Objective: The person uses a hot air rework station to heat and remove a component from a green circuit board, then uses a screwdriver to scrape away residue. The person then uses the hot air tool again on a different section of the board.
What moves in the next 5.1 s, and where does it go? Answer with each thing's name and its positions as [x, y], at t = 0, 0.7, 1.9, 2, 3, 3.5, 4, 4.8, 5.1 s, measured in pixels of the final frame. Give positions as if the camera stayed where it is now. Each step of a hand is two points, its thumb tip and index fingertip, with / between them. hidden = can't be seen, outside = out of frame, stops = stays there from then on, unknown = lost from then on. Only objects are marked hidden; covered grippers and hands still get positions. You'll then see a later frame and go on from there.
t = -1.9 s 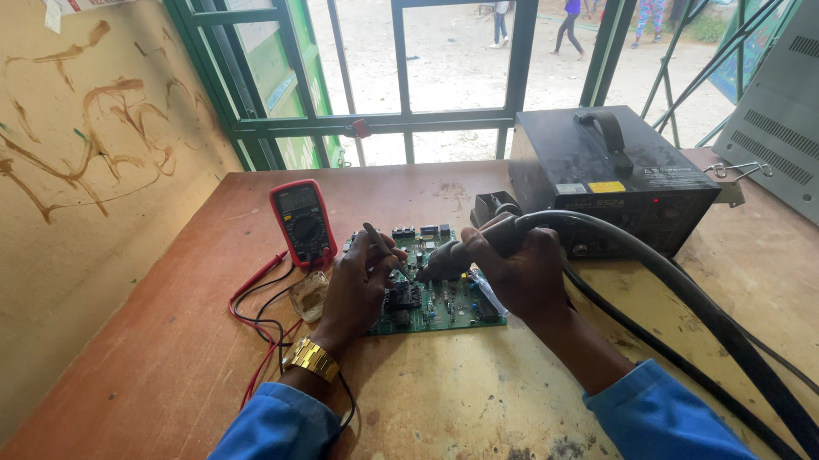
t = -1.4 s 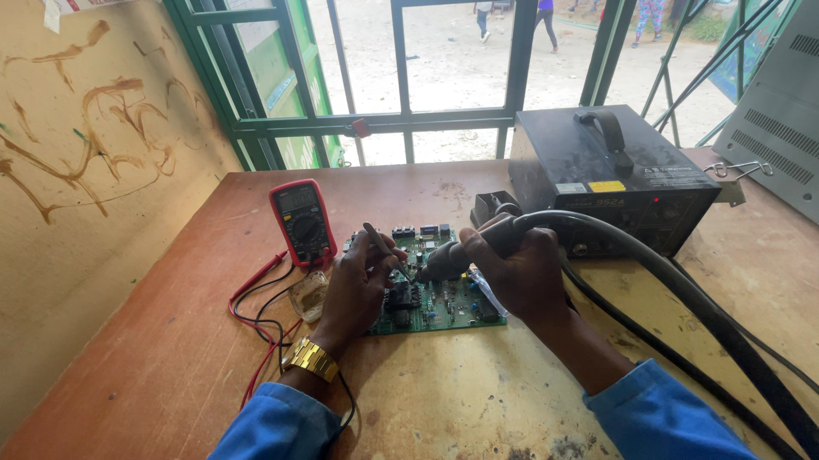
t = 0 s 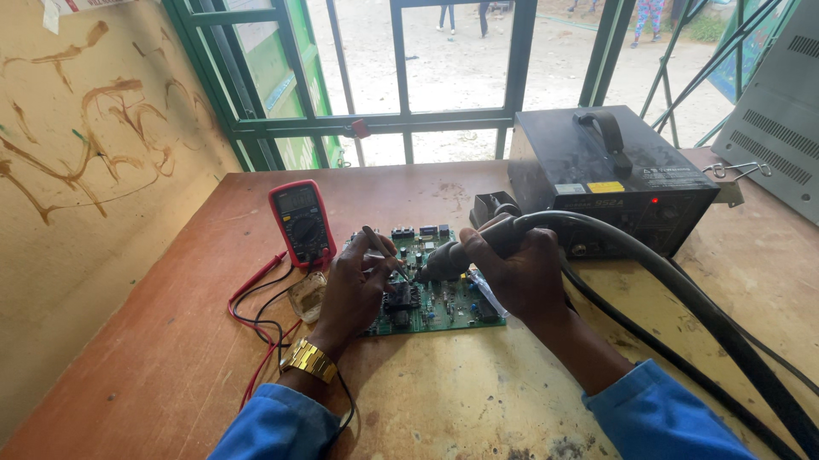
left hand: [393, 260]/[391, 249] [390, 257]/[376, 226] [390, 259]/[371, 208] stops

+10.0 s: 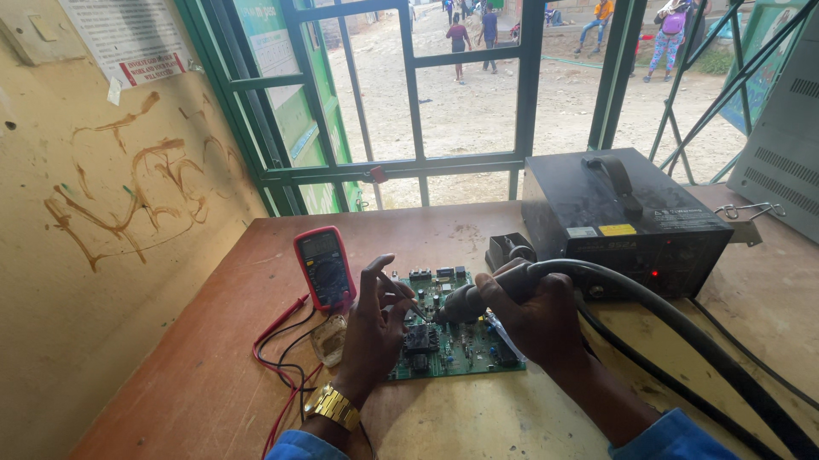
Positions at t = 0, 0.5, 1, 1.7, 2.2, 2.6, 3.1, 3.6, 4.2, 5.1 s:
black hot air gun handpiece: [491, 291] [493, 290] [494, 287] [490, 284] [490, 282] [496, 276] [497, 277] [497, 279] [499, 276] [497, 255]
metal tweezers: [402, 294] [397, 293] [386, 284] [393, 276] [394, 247] [389, 227] [388, 228] [387, 229] [401, 273] [421, 277]
left hand: [405, 305]/[394, 258] [395, 298]/[381, 256] [389, 292]/[370, 251] [399, 279]/[380, 237] [395, 250]/[381, 208] [391, 239]/[386, 197] [400, 242]/[396, 195] [388, 241]/[372, 192] [402, 281]/[392, 269] [419, 283]/[419, 275]
right hand: [481, 278]/[476, 295] [484, 275]/[485, 295] [486, 273]/[483, 290] [478, 269]/[486, 286] [479, 267]/[485, 280] [491, 266]/[494, 278] [490, 266]/[495, 280] [491, 266]/[495, 282] [492, 265]/[494, 278] [491, 258]/[497, 236]

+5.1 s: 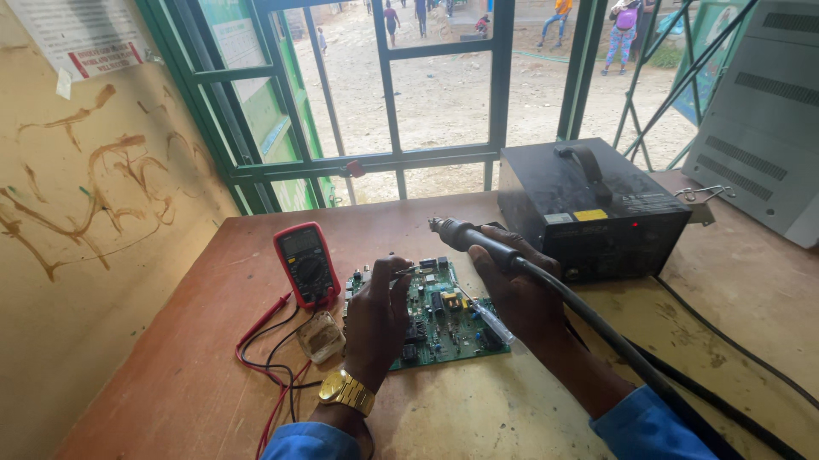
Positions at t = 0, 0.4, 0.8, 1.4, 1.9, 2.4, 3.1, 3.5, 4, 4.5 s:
black hot air gun handpiece: [481, 244] [491, 243] [491, 239] [494, 230] [644, 184] [721, 198] [707, 196] [707, 202] [709, 192] [709, 192]
metal tweezers: [407, 270] [411, 258] [406, 261] [416, 244] [416, 236] [416, 240] [404, 243] [403, 253] [381, 258] [389, 261]
clear-handled screwdriver: [486, 317] [486, 317] [486, 317] [486, 317] [486, 317] [486, 317] [486, 317] [486, 317] [483, 311] [463, 292]
left hand: [406, 275]/[405, 268] [401, 261]/[403, 253] [401, 267]/[403, 260] [406, 271]/[419, 254] [405, 272]/[420, 250] [408, 270]/[418, 252] [397, 268]/[407, 250] [393, 267]/[405, 256] [365, 257]/[362, 226] [380, 258]/[377, 234]
right hand: [476, 247]/[480, 226] [488, 253]/[495, 227] [489, 252]/[500, 223] [493, 257]/[507, 222] [636, 206]/[668, 180] [741, 204]/[724, 207] [751, 222]/[715, 215] [742, 242]/[698, 256] [478, 315]/[482, 300] [468, 304]/[481, 302]

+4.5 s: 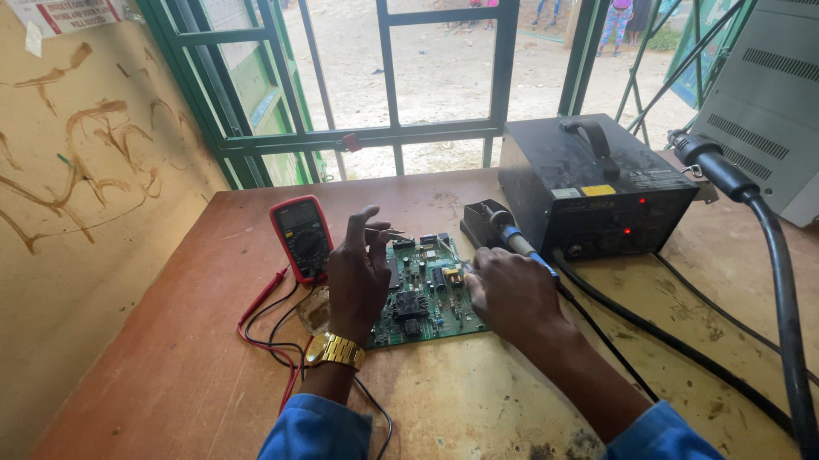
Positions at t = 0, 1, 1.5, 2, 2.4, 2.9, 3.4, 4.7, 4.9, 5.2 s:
metal tweezers: [390, 235] [368, 261] [362, 267] stops
clear-handled screwdriver: [465, 267] [460, 248] [461, 247] [476, 243] [455, 266] [444, 269] [452, 256] [498, 311] [495, 308] [490, 310]
small stained flux container: [315, 309] [321, 306] [324, 305] [419, 249] [428, 253] [421, 252] [416, 252] [417, 261] stops
left hand: [382, 232]/[378, 207] [365, 273]/[334, 240] [337, 327]/[317, 281] [424, 272]/[416, 229] [422, 273]/[425, 234] [423, 267]/[416, 237] [425, 269]/[406, 235] [428, 280]/[411, 246] stops
right hand: [470, 279]/[483, 278] [469, 266]/[473, 261] [461, 264]/[470, 266] [472, 246]/[471, 238] [456, 271]/[450, 265] [443, 271]/[439, 273] [452, 256]/[451, 272] [496, 317]/[506, 321] [497, 315]/[496, 306] [498, 321]/[490, 306]

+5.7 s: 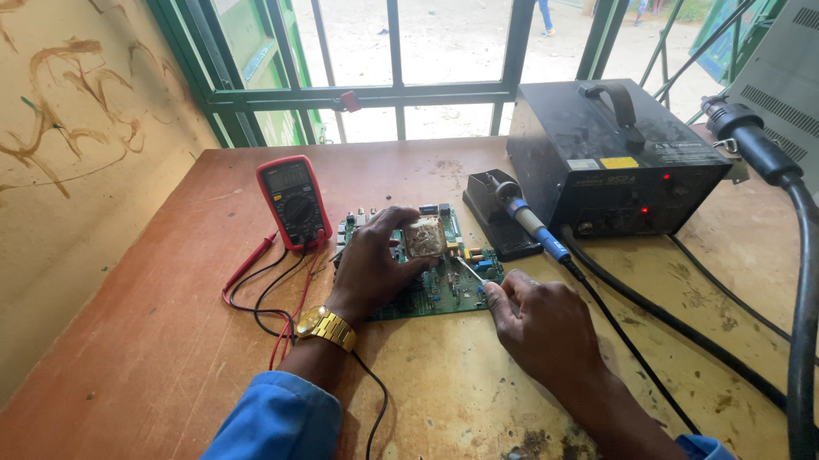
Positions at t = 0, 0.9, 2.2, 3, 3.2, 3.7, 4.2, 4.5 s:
clear-handled screwdriver: [485, 284] [484, 295] [483, 304] [487, 300] [481, 298] [484, 299] [482, 301] [468, 289]
small stained flux container: [424, 238] [423, 238] [447, 244] [446, 237] [448, 240] [440, 240] [439, 239] [434, 232]
left hand: [437, 262]/[420, 220] [435, 264]/[418, 219] [430, 252]/[449, 226] [426, 250]/[456, 227] [430, 254]/[455, 228] [414, 251]/[447, 222] [414, 251]/[446, 220] [416, 245]/[438, 212]
right hand: [487, 289]/[509, 311] [482, 299]/[502, 308] [485, 315]/[488, 301] [486, 314]/[496, 307] [483, 312]/[490, 302] [501, 318]/[490, 302] [487, 318]/[489, 307] [467, 306]/[477, 293]

